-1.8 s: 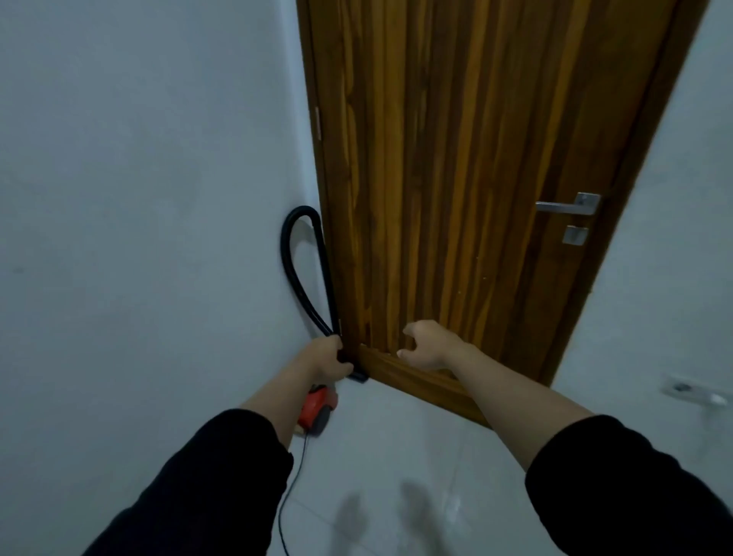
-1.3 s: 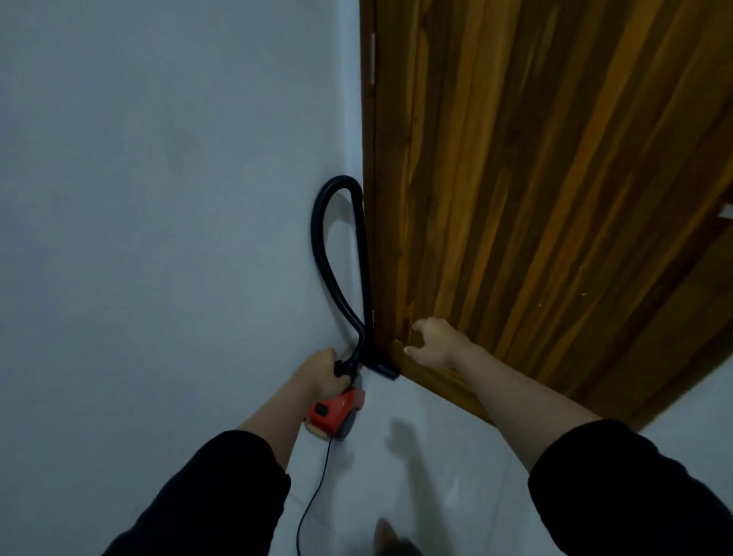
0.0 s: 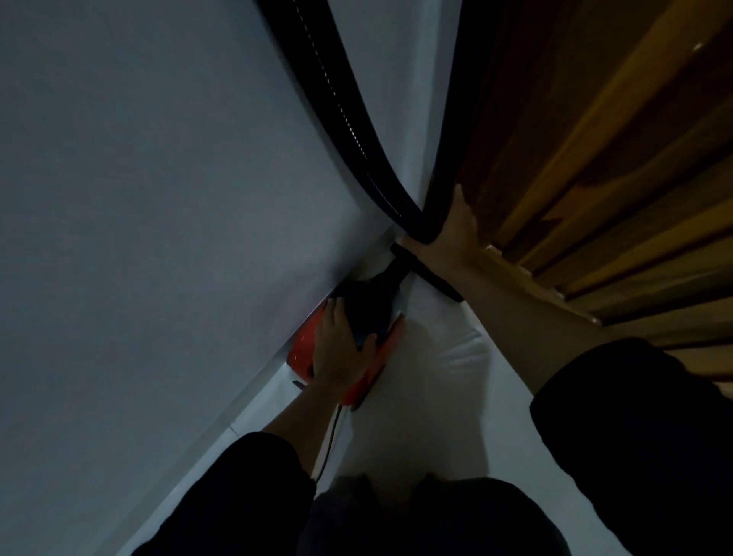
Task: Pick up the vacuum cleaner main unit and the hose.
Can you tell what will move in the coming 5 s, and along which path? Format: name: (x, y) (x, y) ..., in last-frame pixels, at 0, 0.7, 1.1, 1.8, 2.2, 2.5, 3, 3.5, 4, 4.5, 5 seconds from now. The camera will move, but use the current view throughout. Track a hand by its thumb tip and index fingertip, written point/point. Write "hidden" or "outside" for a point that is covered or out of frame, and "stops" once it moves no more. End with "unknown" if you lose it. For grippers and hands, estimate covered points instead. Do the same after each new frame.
red and black vacuum cleaner main unit: (353, 338) (345, 347) (326, 392) outside outside hidden hidden hidden hidden hidden hidden
black vacuum hose with wand and floor nozzle: (435, 201) (445, 181) (463, 176) hidden hidden hidden hidden hidden hidden hidden hidden
left hand: (378, 336)/(343, 299) (348, 333)/(343, 306) (323, 376)/(319, 335) unknown
right hand: (398, 237)/(455, 185) (405, 217)/(451, 177) (403, 220)/(468, 177) unknown

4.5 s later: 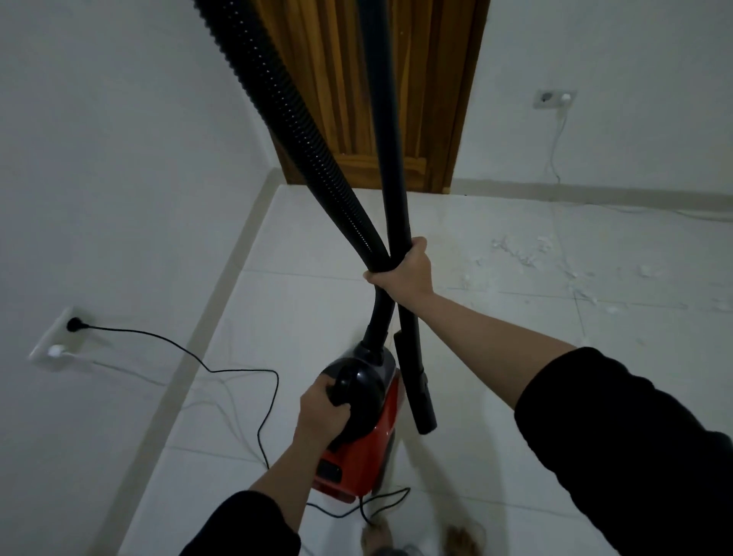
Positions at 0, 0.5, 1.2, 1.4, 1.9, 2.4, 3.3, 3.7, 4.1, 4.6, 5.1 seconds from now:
red and black vacuum cleaner main unit: (355, 424) (328, 424) (361, 426) (364, 422) (365, 428) (366, 426) stops
black vacuum hose with wand and floor nozzle: (399, 229) (383, 266) (396, 309) (393, 316) (399, 322) (391, 320) stops
left hand: (343, 404)/(343, 389) (325, 410)/(325, 397) (360, 407)/(354, 393) (364, 411)/(358, 394) (367, 414)/(362, 397) (367, 404)/(363, 394) (367, 404)/(364, 390) (368, 405)/(365, 392) (376, 434)/(354, 404) (357, 455)/(353, 410) (358, 448)/(357, 415)
right hand: (367, 274)/(402, 250) (357, 298)/(386, 277) (377, 330)/(396, 311) (376, 338)/(393, 314) (376, 341)/(395, 314) (374, 336)/(388, 318) (381, 325)/(388, 325) (384, 323)/(386, 322) stops

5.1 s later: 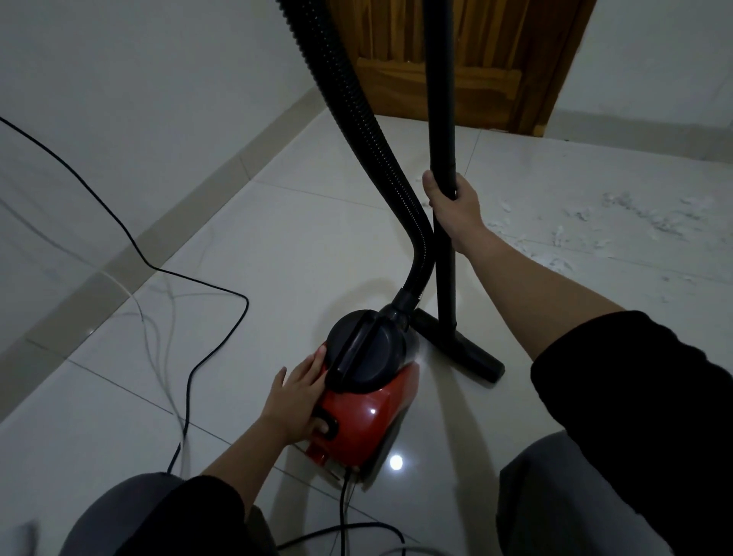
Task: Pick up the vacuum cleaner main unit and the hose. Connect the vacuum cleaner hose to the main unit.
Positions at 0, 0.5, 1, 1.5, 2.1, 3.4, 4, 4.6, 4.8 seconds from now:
black vacuum hose with wand and floor nozzle: (443, 178) (437, 178) (442, 162) outside hidden hidden hidden hidden hidden
left hand: (327, 425)/(337, 357) (353, 404)/(341, 343) (386, 159)/(355, 133) outside unknown
right hand: (424, 173)/(427, 182) (418, 179)/(421, 191) (425, 174)/(427, 187) outside/(458, 7) outside unknown

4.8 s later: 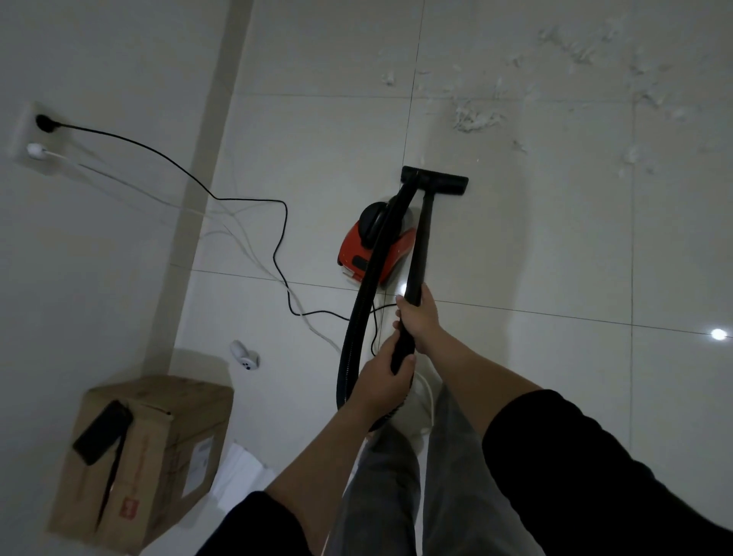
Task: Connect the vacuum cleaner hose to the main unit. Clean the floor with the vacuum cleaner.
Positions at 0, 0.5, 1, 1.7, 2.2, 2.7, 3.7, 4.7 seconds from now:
black vacuum hose with wand and floor nozzle: (413, 289) (457, 261) (456, 212) (397, 153) (355, 179) (346, 159) (355, 71) outside
left hand: (412, 355)/(403, 322) (469, 330)/(456, 301) (486, 268)/(468, 243) (421, 190)/(408, 175) (355, 221)/(347, 203) (339, 196)/(334, 180) (347, 101)/(341, 85) (371, 4)/outside
right hand: (399, 300)/(406, 284) (438, 281)/(450, 261) (442, 234)/(444, 222) (378, 174)/(389, 168) (346, 201)/(366, 185) (331, 176)/(351, 169) (342, 98)/(366, 89) (364, 21)/(382, 16)

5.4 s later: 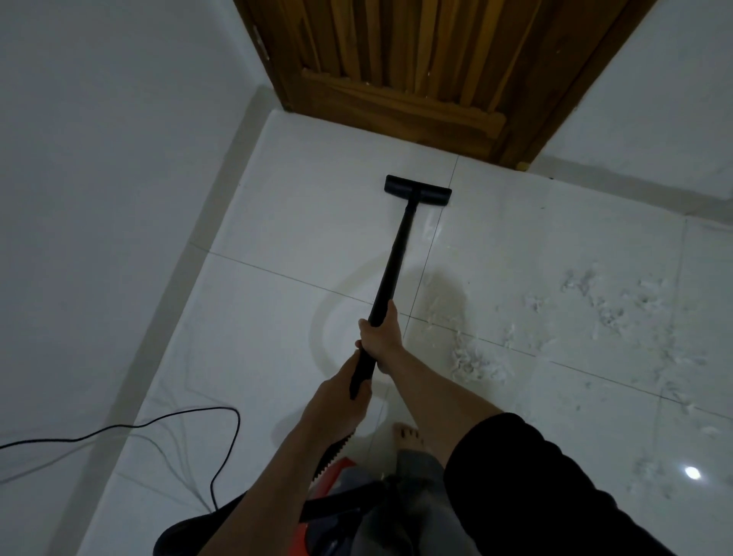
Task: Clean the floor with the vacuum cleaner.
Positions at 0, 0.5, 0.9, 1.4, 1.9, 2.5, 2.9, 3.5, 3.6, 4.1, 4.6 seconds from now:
black vacuum hose with wand and floor nozzle: (380, 307) (394, 277) (418, 244) (435, 249) (483, 249) (490, 268) (474, 317) (452, 385) (449, 390) (441, 434) (445, 501)
left hand: (367, 374)/(362, 341) (380, 335)/(377, 308) (405, 300)/(399, 273) (425, 305)/(419, 275) (485, 307)/(476, 274) (498, 330)/(489, 297) (481, 387)/(472, 352) (454, 476)/(454, 443) (450, 484)/(452, 453) (437, 542)/(438, 495) outside
right hand: (362, 324)/(384, 301) (376, 292)/(399, 271) (399, 263)/(423, 245) (416, 268)/(436, 250) (463, 271)/(474, 255) (468, 288)/(475, 269) (453, 332)/(459, 314) (431, 396)/(441, 372) (428, 401)/(440, 378) (416, 445)/(429, 415) (420, 509)/(435, 468)

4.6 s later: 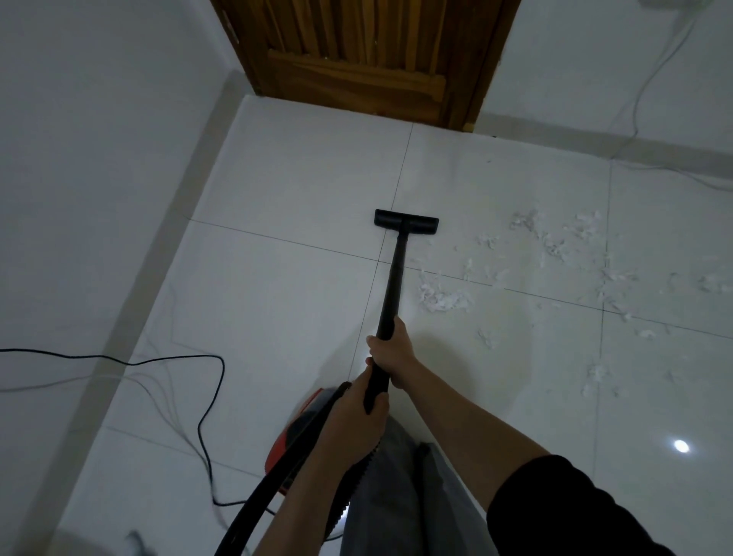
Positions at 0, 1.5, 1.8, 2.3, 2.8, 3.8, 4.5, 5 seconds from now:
black vacuum hose with wand and floor nozzle: (387, 319) (346, 452) (344, 466) (340, 485) (339, 525) outside outside outside
left hand: (384, 386)/(385, 357) outside/(338, 512) outside/(336, 533) outside outside outside outside outside
right hand: (371, 342)/(385, 318) (336, 465)/(351, 432) (333, 482)/(346, 449) (330, 499)/(340, 471) (323, 528)/(339, 495) outside outside outside

